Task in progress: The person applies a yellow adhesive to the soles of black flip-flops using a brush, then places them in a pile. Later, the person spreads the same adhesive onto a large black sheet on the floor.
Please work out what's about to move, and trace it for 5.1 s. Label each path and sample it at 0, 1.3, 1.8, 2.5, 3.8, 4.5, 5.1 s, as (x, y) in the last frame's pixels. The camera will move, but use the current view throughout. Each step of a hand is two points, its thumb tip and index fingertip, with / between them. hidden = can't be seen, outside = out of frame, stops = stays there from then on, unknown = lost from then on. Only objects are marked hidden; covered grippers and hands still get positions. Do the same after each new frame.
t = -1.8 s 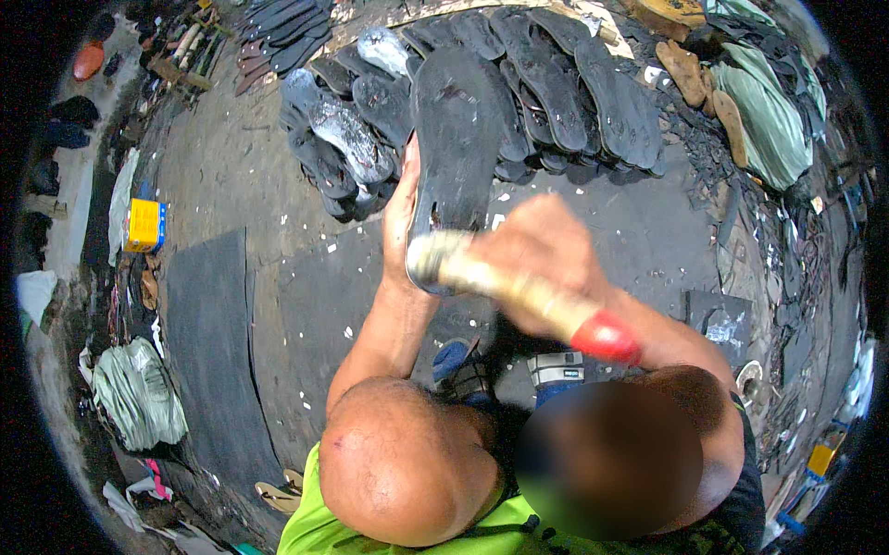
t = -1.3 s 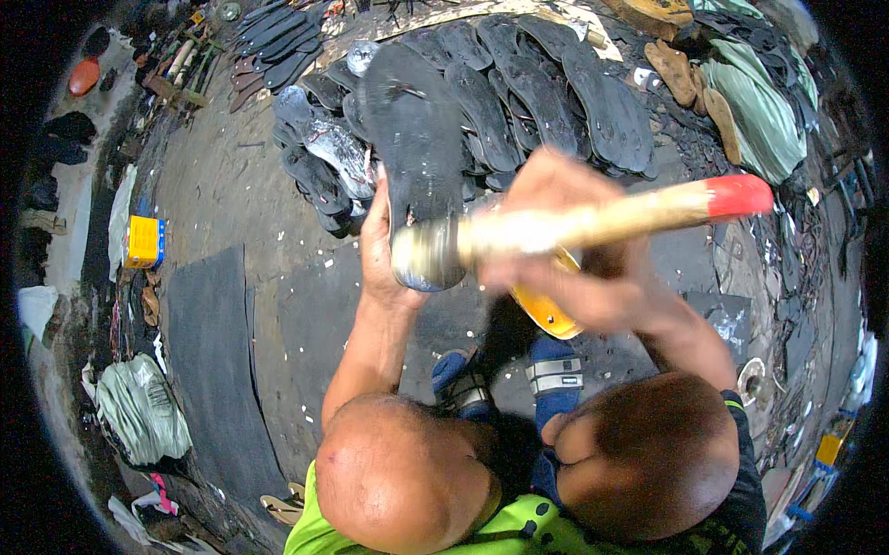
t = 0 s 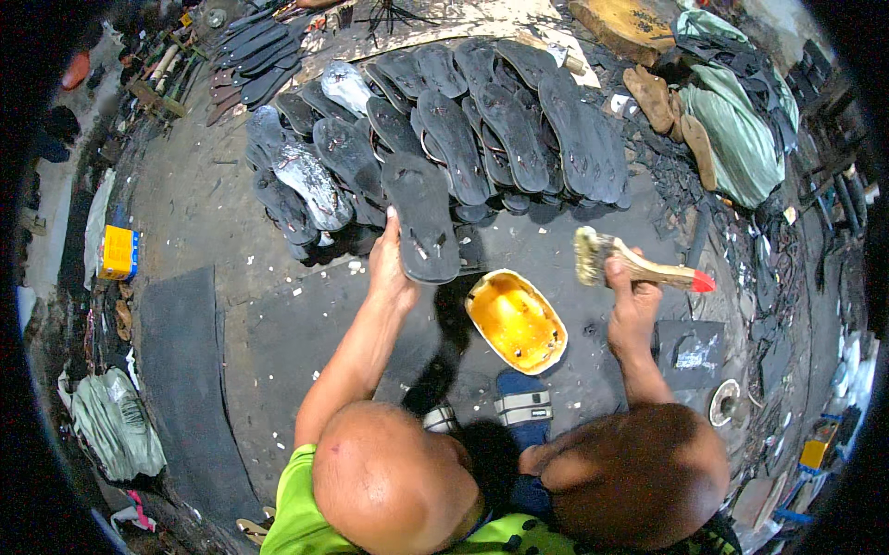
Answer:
wooden brush with red tip: (639, 268) (637, 232) (588, 263) (536, 308) (581, 219) (531, 284) (611, 190)
black-soled flip-flop: (421, 218) hidden hidden (334, 172) stops
tan flip-flop with black sole: hidden (299, 532) (321, 394) (426, 381) (416, 256) (450, 268) (432, 266)
tan flip-flop with black sole: hidden hidden (292, 399) (343, 330) stops
tan flip-flop with black sole: hidden hidden (286, 431) (285, 311) stops
left hand: (396, 204)/(421, 202) (291, 543)/(301, 537) (347, 428)/(300, 410) (426, 423)/(379, 374) (368, 255)/(409, 227) (400, 258)/(432, 229) (383, 269)/(415, 236)
right hand: (610, 262)/(604, 258) (597, 224)/(592, 212) (566, 269)/(572, 255) (530, 315)/(534, 301) (559, 223)/(540, 209) (472, 300)/(473, 278) (550, 195)/(546, 191)

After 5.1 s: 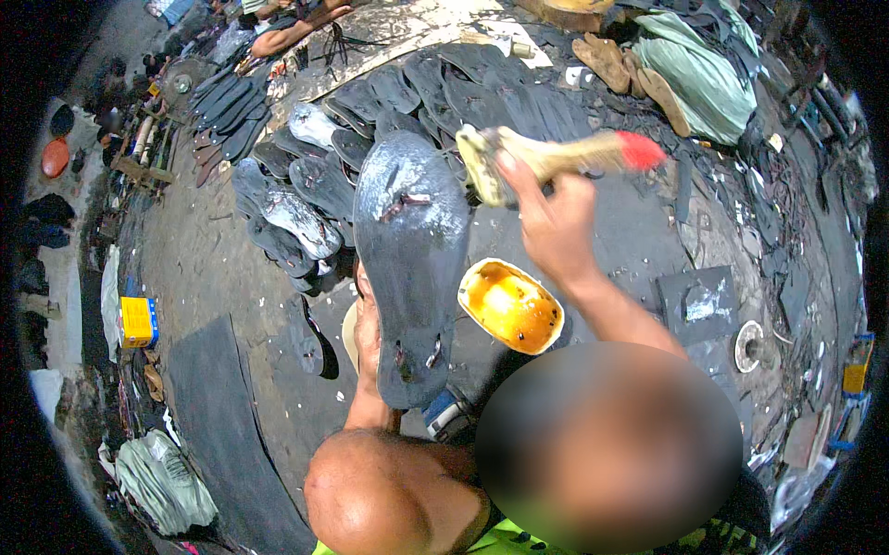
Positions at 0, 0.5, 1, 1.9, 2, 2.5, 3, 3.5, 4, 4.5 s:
wooden brush with red tip: (558, 158) (496, 128) (471, 232) (509, 137) (485, 255) (471, 364) (599, 233) (521, 298) (588, 314) (595, 308)
tan flip-flop with black sole: (411, 264) (379, 254) (361, 224) (366, 277) (347, 244) (333, 228) (415, 145) (421, 136) stops
tan flip-flop with black sole: (369, 343) (369, 343) (369, 343) (369, 343) (369, 343) (369, 343) (369, 343) (381, 330) (393, 351) (444, 398)
left hand: (368, 274)/(394, 240) (348, 257)/(391, 228) (345, 204)/(386, 183) (368, 229)/(398, 196) (348, 213)/(377, 180) (324, 202)/(353, 183) (392, 158)/(410, 159) (412, 366)/(379, 339) (375, 382)/(371, 365) (417, 394)/(409, 378)
right hand: (500, 177)/(499, 174) (454, 186)/(449, 168) (429, 253)/(417, 237) (482, 156)/(484, 139) (457, 260)/(454, 248) (452, 348)/(436, 344) (567, 236)/(569, 225) (518, 308)/(526, 296) (581, 325)/(592, 316) (582, 321)/(591, 313)

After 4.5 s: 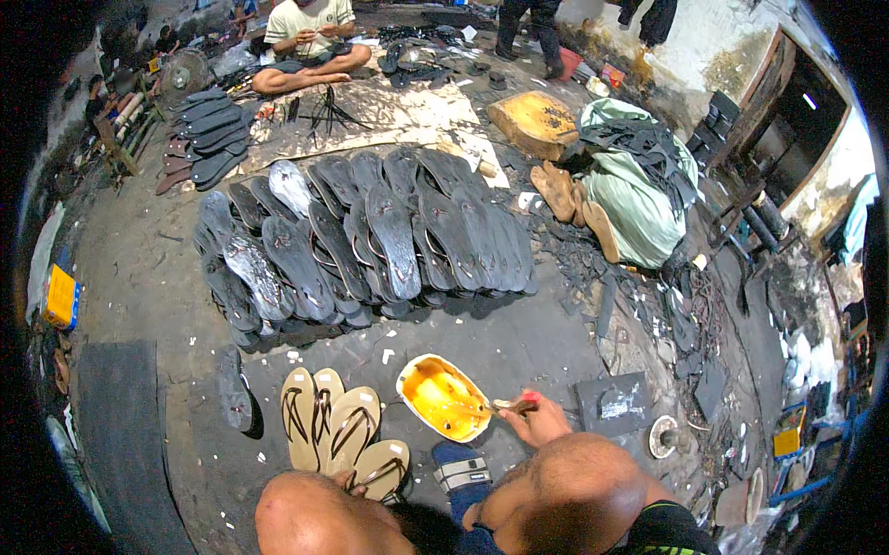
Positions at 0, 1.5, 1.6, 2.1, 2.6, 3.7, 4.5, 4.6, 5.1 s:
wooden brush with red tip: (514, 405) (438, 377) (454, 341) (500, 288) (518, 256) (419, 442) (447, 402) (428, 449) (528, 350)
tan flip-flop with black sole: (378, 473) (399, 358) (406, 359) (411, 361) (389, 348) (365, 318) (368, 312) (334, 316) (326, 223)
left hand: (341, 471)/(333, 455) (357, 352)/(377, 331) (360, 353)/(378, 331) (336, 364)/(359, 342) (326, 343)/(349, 319) (326, 300)/(352, 284) (319, 305)/(348, 288) (299, 300)/(327, 283) (313, 227)/(328, 232)
right hand: (503, 416)/(509, 410) (408, 382)/(406, 367) (413, 358)/(411, 340) (445, 299)/(441, 296) (451, 274)/(455, 249) (399, 428)/(387, 414) (405, 412)/(392, 399) (404, 435)/(392, 425) (511, 349)/(511, 348)

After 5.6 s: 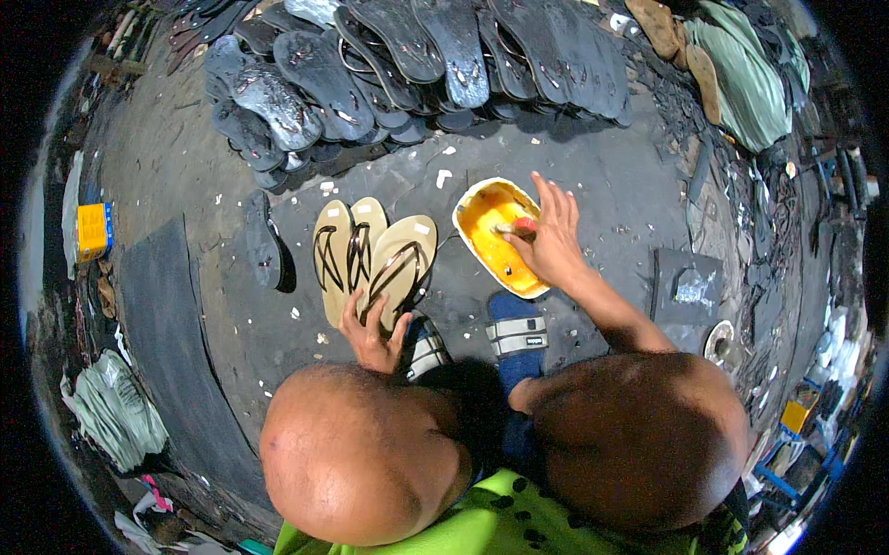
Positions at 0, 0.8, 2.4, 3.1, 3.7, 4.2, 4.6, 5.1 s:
wooden brush with red tip: (515, 228) (591, 275) (547, 219) (502, 342) (551, 135) (558, 184) (540, 138) (485, 227)
tan flip-flop with black sole: (399, 269) (419, 304) (441, 149) (391, 144) (455, 152) (410, 118) (402, 114) (403, 128)
left hand: (406, 315)/(385, 293) (428, 331)/(426, 305) (360, 160)/(413, 134) (328, 137)/(390, 112) (398, 143)/(418, 91) (348, 134)/(384, 99) (340, 111)/(375, 73) (373, 116)/(396, 74)
right hand: (514, 243)/(519, 225) (584, 285)/(596, 282) (485, 240)/(476, 220) (459, 334)/(436, 326) (463, 164)/(456, 123) (491, 195)/(484, 185) (461, 176)/(459, 158) (434, 241)/(403, 216)

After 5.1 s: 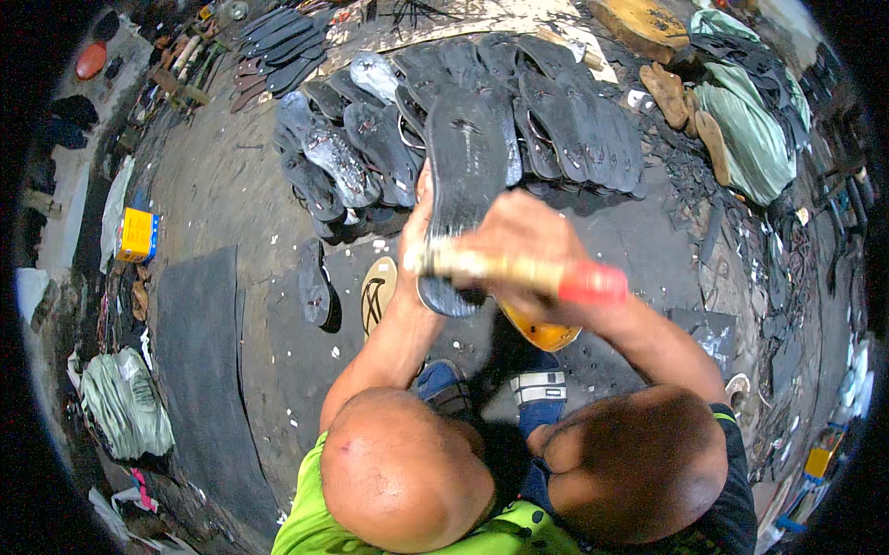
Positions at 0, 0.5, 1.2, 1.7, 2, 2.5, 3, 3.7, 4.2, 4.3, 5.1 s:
wooden brush with red tip: (517, 269) (599, 71) (651, 264) (620, 276) (539, 280) (594, 285) (615, 327) (602, 205) (565, 186) (585, 127) (642, 146)
tan flip-flop with black sole: (463, 197) (501, 230) (378, 148) (399, 129) stops
tan flip-flop with black sole: hidden hidden (414, 310) (414, 310) (408, 309) (417, 324) (472, 358) (453, 238) (498, 241) (495, 245) (477, 232)
left hand: (438, 186)/(455, 155) (456, 221)/(474, 189) (351, 151)/(374, 144) (378, 236)/(375, 227) (424, 359)/(382, 325) (404, 369)/(387, 351) (468, 386)/(473, 363) (422, 239)/(448, 224) (456, 226)/(486, 214) (452, 234)/(481, 220) (428, 222)/(467, 210)
right hand: (480, 278)/(462, 257) (558, 98)/(556, 83) (620, 260)/(620, 258) (590, 278)/(591, 268) (536, 287)/(542, 279) (573, 297)/(579, 283) (599, 336)/(605, 331) (586, 204)/(571, 194) (517, 207)/(520, 189) (543, 144)/(543, 129) (586, 142)/(590, 125)

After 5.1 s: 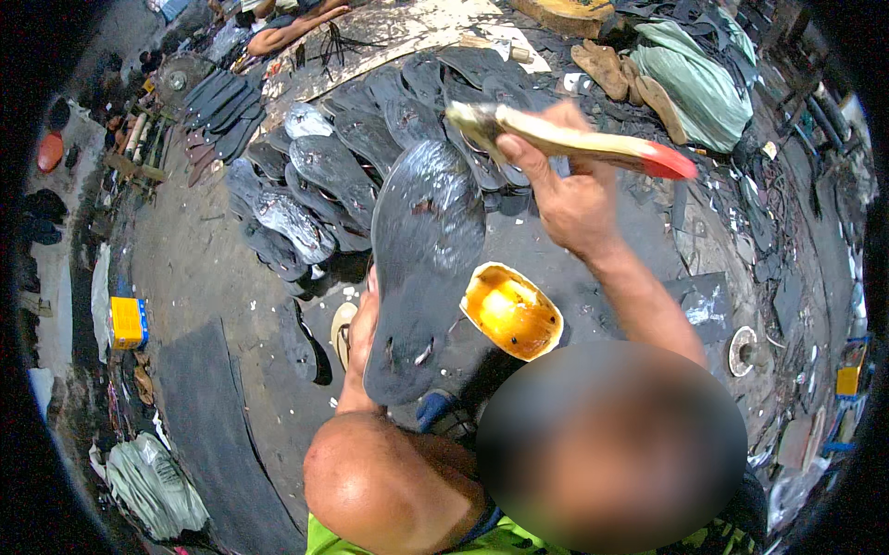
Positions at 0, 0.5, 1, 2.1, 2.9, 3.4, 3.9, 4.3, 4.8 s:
wooden brush with red tip: (569, 140) (470, 375) (440, 334) (527, 84) (600, 248) (520, 286) (584, 285) (586, 334) (579, 202)
tan flip-flop with black sole: (422, 271) (340, 249) (380, 240) (392, 254) (261, 235) (263, 242) stops
tan flip-flop with black sole: (343, 334) (343, 334) (343, 334) (343, 334) (343, 334) (343, 334) (347, 340) (341, 338) (401, 275)
left hand: (376, 269)/(413, 247) (315, 245)/(352, 221) (353, 228)/(384, 203) (365, 239)/(385, 206) (252, 240)/(267, 235) (377, 376)/(360, 366) (367, 358)/(354, 340) (362, 344)/(353, 327) (362, 270)/(383, 234)
right hand: (507, 154)/(508, 134) (438, 364)/(422, 358) (418, 321)/(395, 311) (449, 135)/(453, 123) (574, 254)/(577, 244) (515, 299)/(522, 286) (554, 308)/(556, 290) (591, 345)/(597, 336) (547, 210)/(530, 203)

